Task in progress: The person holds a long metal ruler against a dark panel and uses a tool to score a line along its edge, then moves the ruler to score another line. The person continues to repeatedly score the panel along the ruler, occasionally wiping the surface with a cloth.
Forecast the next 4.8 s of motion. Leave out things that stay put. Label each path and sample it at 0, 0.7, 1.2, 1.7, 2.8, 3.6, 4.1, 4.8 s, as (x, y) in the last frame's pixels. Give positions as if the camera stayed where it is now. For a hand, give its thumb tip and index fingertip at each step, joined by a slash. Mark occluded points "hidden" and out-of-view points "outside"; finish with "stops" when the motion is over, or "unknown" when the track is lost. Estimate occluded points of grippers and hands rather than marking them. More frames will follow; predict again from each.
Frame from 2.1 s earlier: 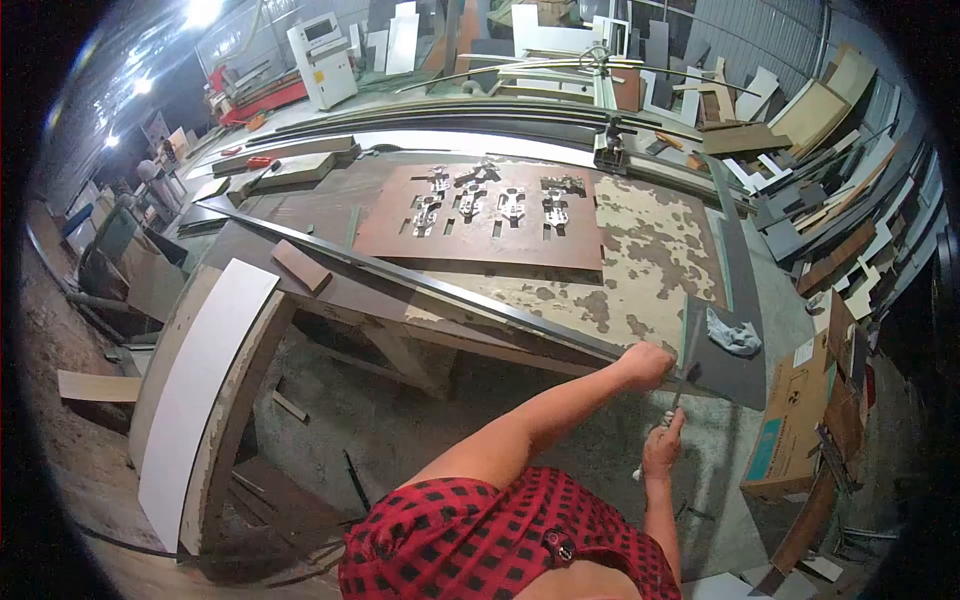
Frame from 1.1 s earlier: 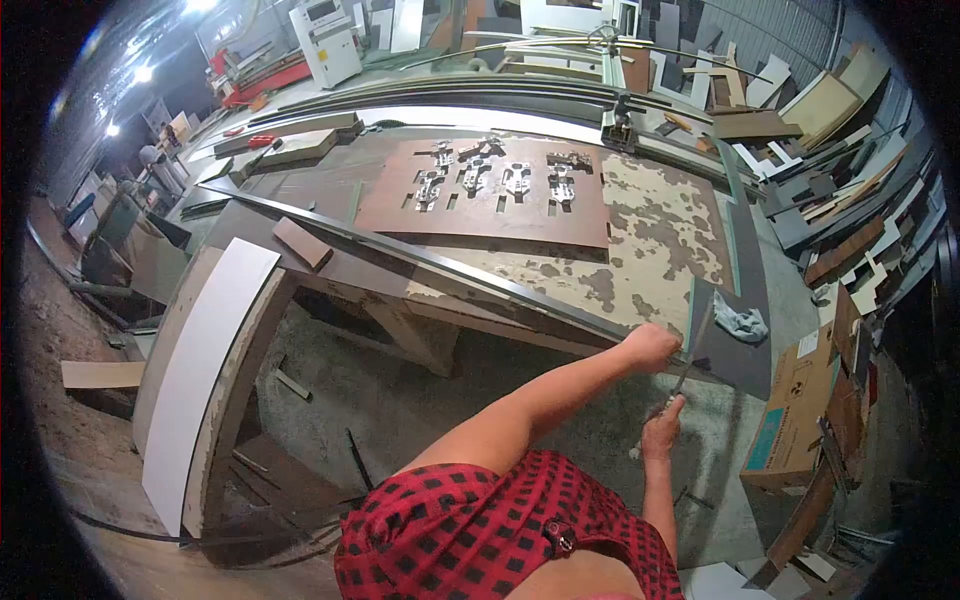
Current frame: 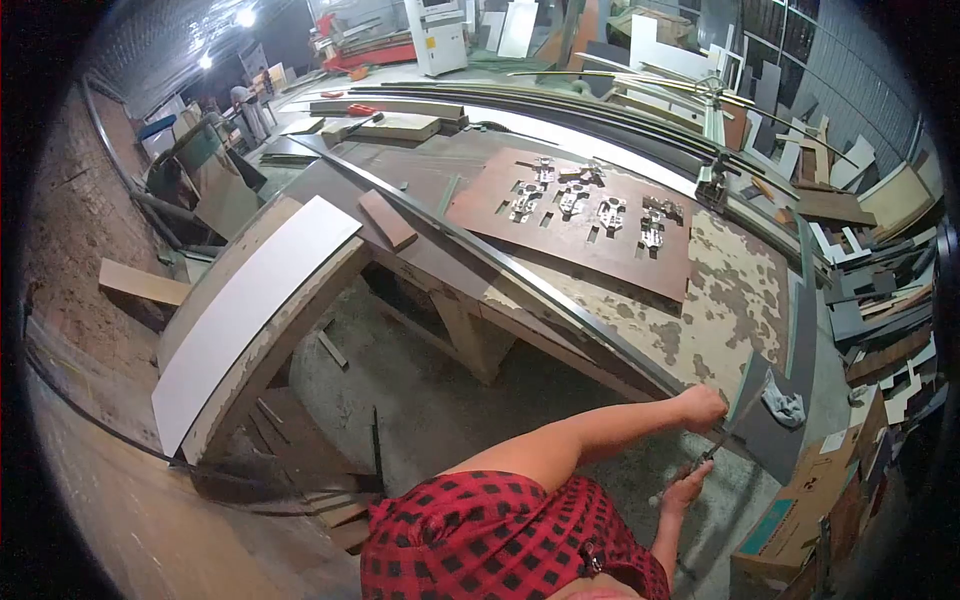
long metal hand file: (711, 450) (716, 447) (713, 452) (684, 481) (711, 450) (704, 464) stops
right hand: (688, 463)/(706, 458) (689, 463)/(707, 458) (686, 462)/(705, 455) (659, 498)/(669, 499) (697, 463)/(710, 457) (681, 487)/(693, 477) (679, 490)/(697, 481) (682, 485)/(697, 472)

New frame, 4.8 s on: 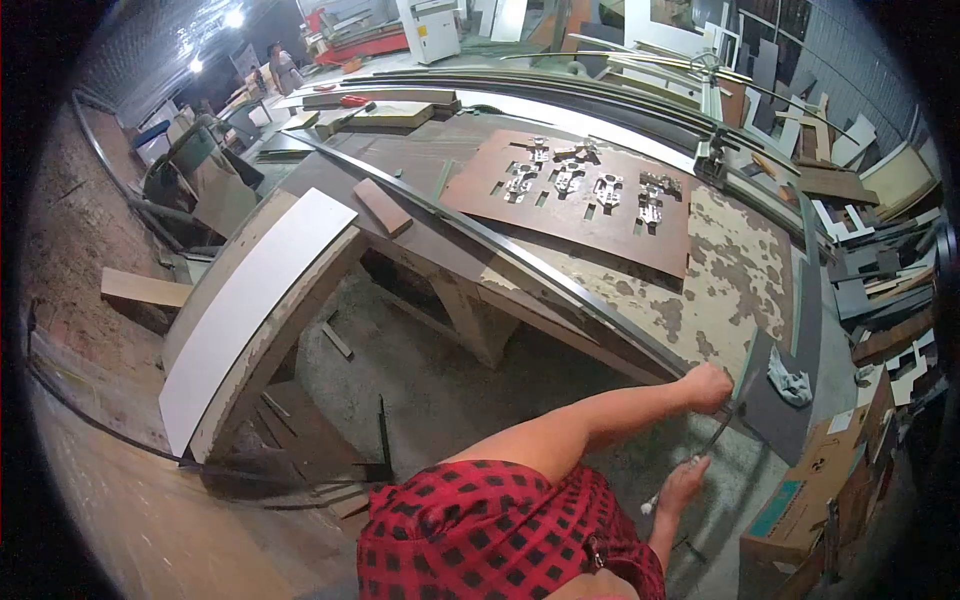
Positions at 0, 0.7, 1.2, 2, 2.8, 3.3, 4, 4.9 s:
right hand: (688, 466)/(703, 453) (689, 463)/(706, 452) (689, 462)/(708, 451) (685, 472)/(700, 459) (688, 465)/(703, 450) (696, 455)/(713, 441) (679, 463)/(687, 464) (694, 447)/(703, 446)

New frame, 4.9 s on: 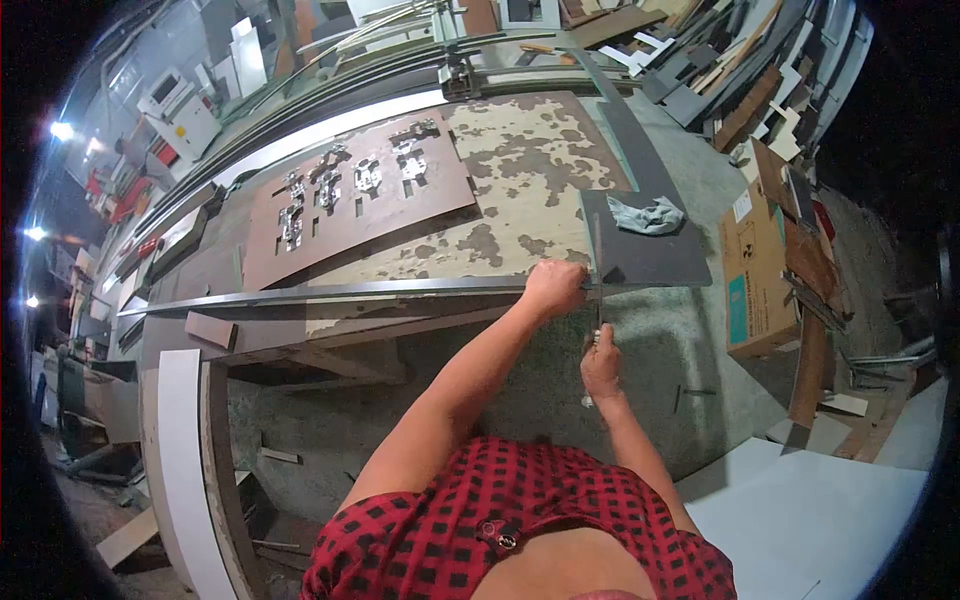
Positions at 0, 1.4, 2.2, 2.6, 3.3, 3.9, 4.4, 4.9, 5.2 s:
long metal hand file: (598, 316) (600, 317) (601, 295) (601, 314) (599, 335) (599, 324) (604, 342) stops
right hand: (590, 339)/(598, 331) (596, 344)/(601, 331) (596, 329)/(606, 311) (588, 342)/(600, 326) (594, 362)/(601, 344) (591, 351)/(599, 337) (601, 373)/(606, 363) stops

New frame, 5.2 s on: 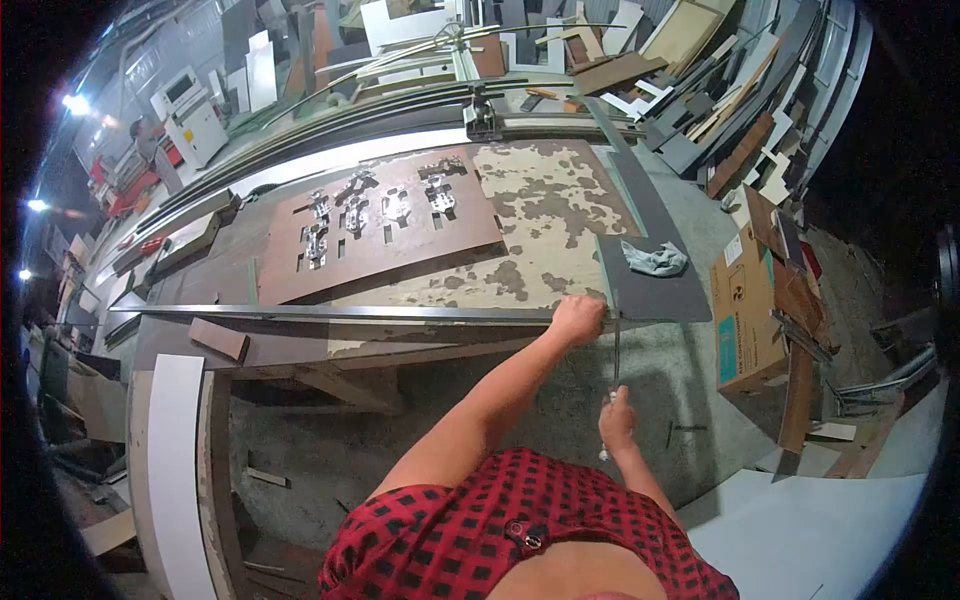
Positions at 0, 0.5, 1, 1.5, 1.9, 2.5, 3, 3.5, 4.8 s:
long metal hand file: (617, 369) (617, 363) (615, 359) (613, 347) (614, 370) (617, 372) (617, 335) (617, 323) (621, 339)
right hand: (610, 402)/(617, 392) (606, 403)/(612, 389) (605, 389)/(613, 384) (605, 368)/(612, 361) (606, 396)/(612, 391) (613, 402)/(618, 392) (613, 362)/(618, 353) (613, 348)/(621, 341) (616, 365)/(622, 351)

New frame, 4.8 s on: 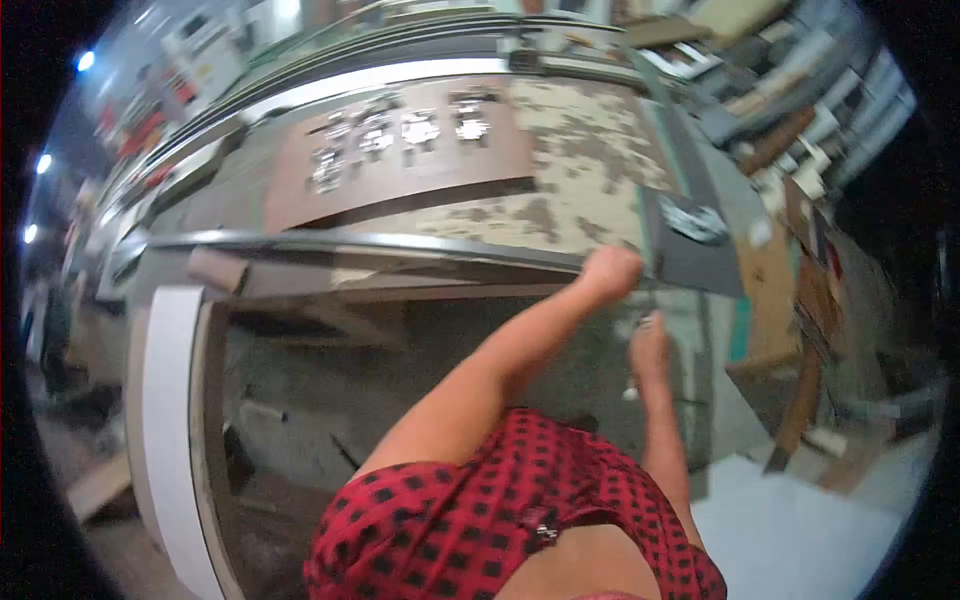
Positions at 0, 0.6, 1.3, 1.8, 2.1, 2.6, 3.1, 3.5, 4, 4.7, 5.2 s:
long metal hand file: (653, 300) (650, 300) (642, 336) (643, 314) (648, 290) (645, 303) (647, 286) stops
right hand: (644, 328)/(651, 313) (641, 326)/(648, 321) (633, 366)/(640, 358) (631, 340)/(639, 332) (638, 310)/(646, 304) (635, 325)/(642, 322) (637, 298)/(635, 301) (641, 313)/(631, 315) (644, 300)/(635, 299) (656, 298)/(638, 304) (647, 302)/(634, 305)

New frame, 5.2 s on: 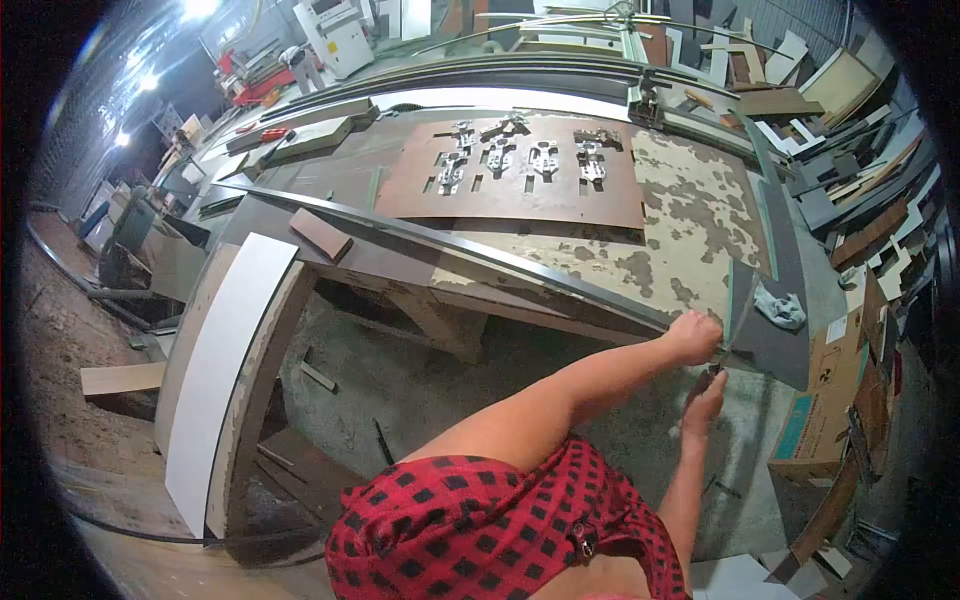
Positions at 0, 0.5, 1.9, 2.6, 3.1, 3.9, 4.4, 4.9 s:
long metal hand file: (723, 357) (712, 381) (719, 360) (713, 371) (716, 363) (720, 362) (705, 404) (719, 371)
right hand: (717, 376)/(704, 376) (694, 403)/(700, 397) (709, 380)/(709, 377) (711, 388)/(696, 397) (704, 385)/(710, 380) (706, 382)/(700, 381) (683, 429)/(690, 421) (706, 394)/(715, 382)

